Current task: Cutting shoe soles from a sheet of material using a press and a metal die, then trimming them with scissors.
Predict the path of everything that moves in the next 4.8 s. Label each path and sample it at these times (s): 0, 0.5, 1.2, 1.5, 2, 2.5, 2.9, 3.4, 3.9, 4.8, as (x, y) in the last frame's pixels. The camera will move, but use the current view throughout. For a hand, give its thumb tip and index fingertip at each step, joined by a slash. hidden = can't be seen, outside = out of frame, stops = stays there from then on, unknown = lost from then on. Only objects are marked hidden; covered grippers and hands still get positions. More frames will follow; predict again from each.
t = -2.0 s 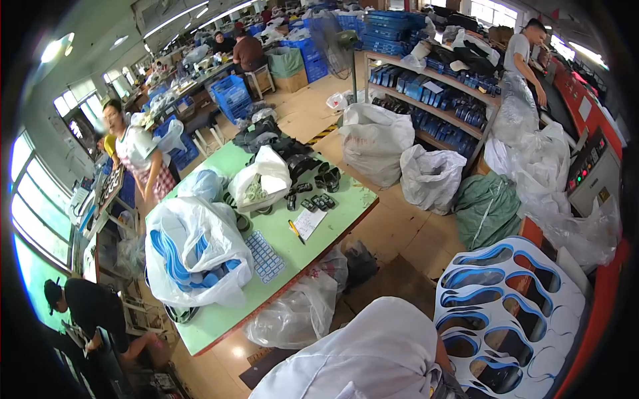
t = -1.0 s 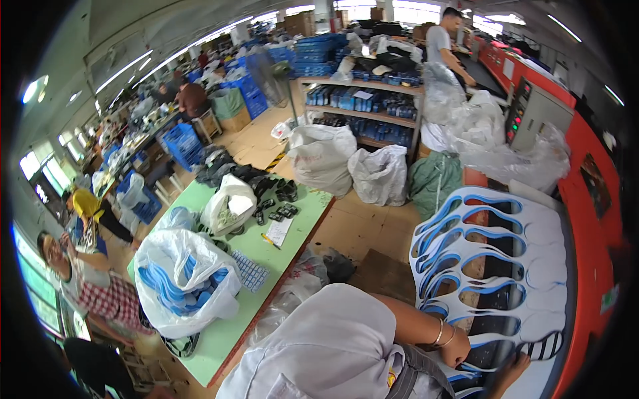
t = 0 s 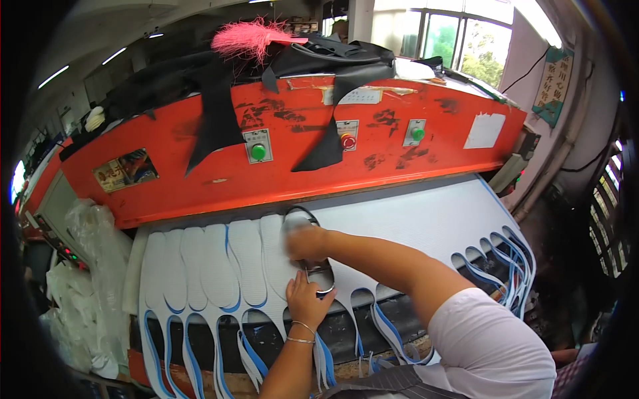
sole-shaped metal cutting die: (310, 251) (336, 238) (472, 104) (444, 207) (411, 236) (344, 244) (348, 249) (381, 245) stops
white and blue foam sheet: (354, 264) (354, 264) (354, 264) (354, 264) (354, 264) (342, 286) (345, 288) (382, 272) (423, 293) (383, 246)
white foam sole: hidden hidden (291, 230) (295, 227) (305, 254) (275, 226) stops
left hand: (335, 293)/(318, 291) (331, 280)/(306, 255) (334, 258)/(313, 248) (333, 252)/(320, 251) (321, 232)/(322, 218) (334, 270)/(329, 254) (333, 271)/(332, 256) (298, 221)/(298, 218) (359, 286)/(347, 297) (373, 284)/(361, 294)
right hand: (306, 258)/(295, 257) (321, 237)/(321, 233) (454, 80)/(455, 69) (419, 186)/(407, 166) (426, 278)/(423, 251) (362, 284)/(366, 250) (365, 283)/(367, 250) (490, 160)/(489, 149) (434, 238)/(437, 232) (432, 279)/(425, 270)

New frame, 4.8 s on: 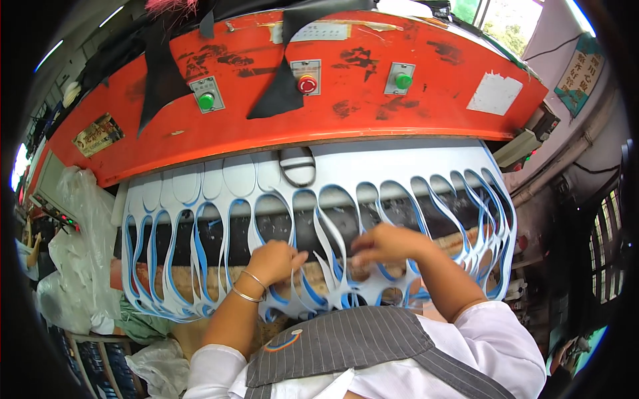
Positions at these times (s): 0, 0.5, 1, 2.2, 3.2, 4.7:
sole-shaped metal cutting die: (297, 165) (292, 159) (316, 139) (319, 150) hidden (316, 182)
white and blue foam sheet: (315, 214) (299, 193) (299, 193) (313, 194) (315, 194) (341, 206)
left hand: (299, 250)/(289, 258) (302, 188)/(296, 188) (307, 187)/(295, 175) (297, 138)/(298, 133) (269, 189)/(264, 195) (317, 248)/(312, 247)
right hand: (354, 262)/(356, 248) (299, 161)/(275, 149) (301, 125)/(303, 125) (323, 190)/(328, 161) (344, 190)/(348, 184) (327, 225)/(327, 215)

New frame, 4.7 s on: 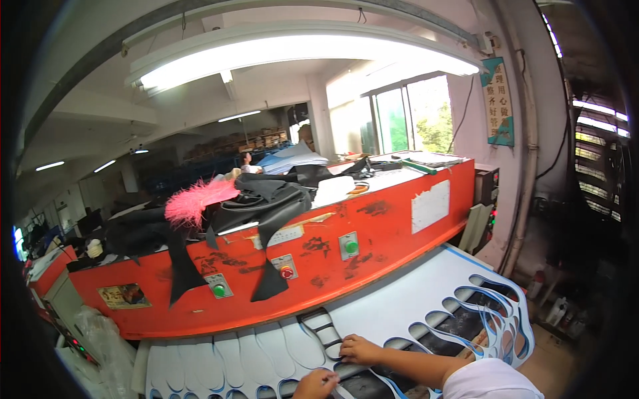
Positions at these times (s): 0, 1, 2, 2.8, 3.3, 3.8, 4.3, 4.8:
sole-shaped metal cutting die: (321, 332) (329, 351) (350, 290) (366, 333) (373, 338) hidden hidden hidden
white and blue foam sheet: (349, 344) (374, 356) (374, 356) (372, 366) (365, 369) (322, 341) (367, 366) (385, 345)
white foam sole: hidden hidden (325, 328) (340, 339) stops
left hand: (336, 378)/(333, 380) (362, 378)/(349, 378) (349, 341)/(333, 348) (355, 355)/(354, 343) (352, 355)/(351, 345) (220, 301)/(223, 310) (355, 381)/(350, 389) (368, 382)/(363, 390)
right hand: (343, 363)/(341, 355) (348, 351)/(329, 349) (368, 282)/(366, 274) (387, 361)/(382, 336) (389, 362)/(379, 337) (369, 251)/(376, 249) (415, 375)/(411, 358) (426, 373)/(424, 356)

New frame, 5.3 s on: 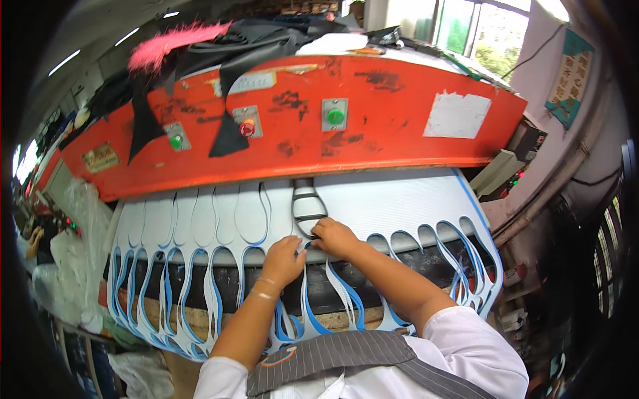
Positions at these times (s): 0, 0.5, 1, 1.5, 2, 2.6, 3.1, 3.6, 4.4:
sole-shaped metal cutting die: (309, 207) (331, 183) (322, 279) (233, 302) (251, 295) stops
white and blue foam sheet: (310, 247) (253, 256) (253, 256) (253, 256) (253, 256) (349, 207) (382, 200) (382, 204) (359, 209)
white and blue cut soles: hidden hidden (255, 303) (136, 305) (101, 273) (299, 159) (334, 172) (339, 170) (324, 191)
left hand: (304, 254)/(301, 245) (309, 258)/(303, 239) (313, 323)/(262, 285) (104, 318)/(114, 305) (103, 277)/(103, 271) (295, 191)/(300, 194) (325, 190)/(355, 178) (325, 193)/(357, 175) (318, 191)/(317, 184)
right hand: (314, 244)/(317, 235) (347, 198)/(349, 195) (309, 319)/(292, 304) (198, 357)/(204, 357) (305, 242)/(310, 242) (336, 205)/(333, 213) (352, 195)/(349, 202) (365, 186)/(351, 179) (348, 195)/(337, 193)

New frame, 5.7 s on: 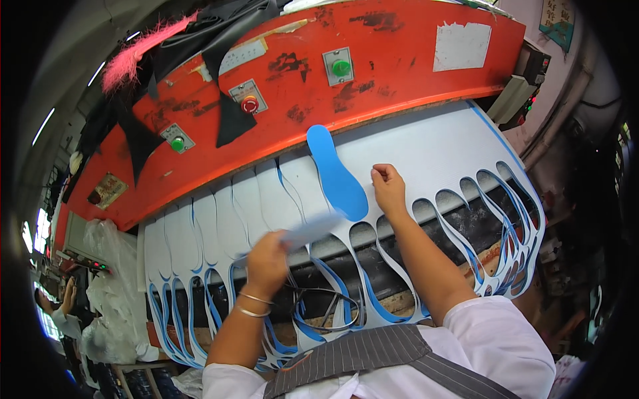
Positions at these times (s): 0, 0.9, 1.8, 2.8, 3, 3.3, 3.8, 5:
white and blue foam sheet: (339, 231) (314, 240) (314, 235) (326, 231) stops
white and blue cut soles: (300, 235) (340, 190) (331, 217) (341, 205) (329, 231) (266, 187) (326, 189) (280, 291)
blue foam sole: (336, 175) (336, 175) (317, 158) (324, 147) (324, 147) (347, 175) hidden hidden
left hand: (284, 243)/(287, 236) (316, 234)/(319, 233) (295, 245)/(314, 232) (322, 214)/(332, 208) (312, 228)/(319, 216) (279, 220)/(277, 209) (349, 186)/(353, 177) (274, 310)/(267, 295)
right hand: (374, 170)/(373, 168) (328, 196)/(337, 164) (352, 177)/(346, 163) (350, 230)/(343, 222) (338, 242)/(332, 234) (348, 170)/(356, 163) (366, 172)/(359, 167) (321, 196)/(325, 189)

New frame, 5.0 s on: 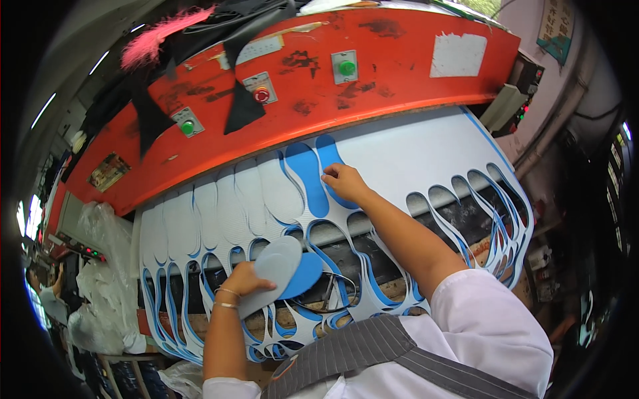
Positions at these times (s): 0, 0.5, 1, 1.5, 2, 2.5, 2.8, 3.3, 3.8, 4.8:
white and blue foam sheet: (329, 219) (329, 219) (329, 219) (329, 219) (329, 219) (329, 219) (337, 214) (339, 201) (341, 205) (344, 216)
white and blue cut soles: (278, 274) (280, 277) (284, 275) (292, 278) (250, 266) (241, 245) (246, 270) (243, 262) stops
blue foam sole: (332, 165) (331, 150) (329, 148) (322, 155) (363, 256) hidden hidden hidden hidden hidden
left hand: (273, 288)/(266, 274) (278, 287)/(274, 271) (275, 281)/(272, 268) (279, 283)/(276, 271) (243, 274)/(238, 253) (250, 259)/(230, 231) (249, 286)/(238, 255) (311, 221)/(306, 207) (369, 180)/(373, 181) (362, 190)/(353, 178)
right hand: (323, 177)/(327, 172) (309, 149)/(317, 153) (305, 153)/(310, 154) (323, 141)/(313, 142) (363, 248)/(359, 244) (312, 228)/(304, 220) (367, 208)/(372, 204) (373, 178)/(367, 185) (374, 174)/(370, 176) (379, 167)/(373, 169)

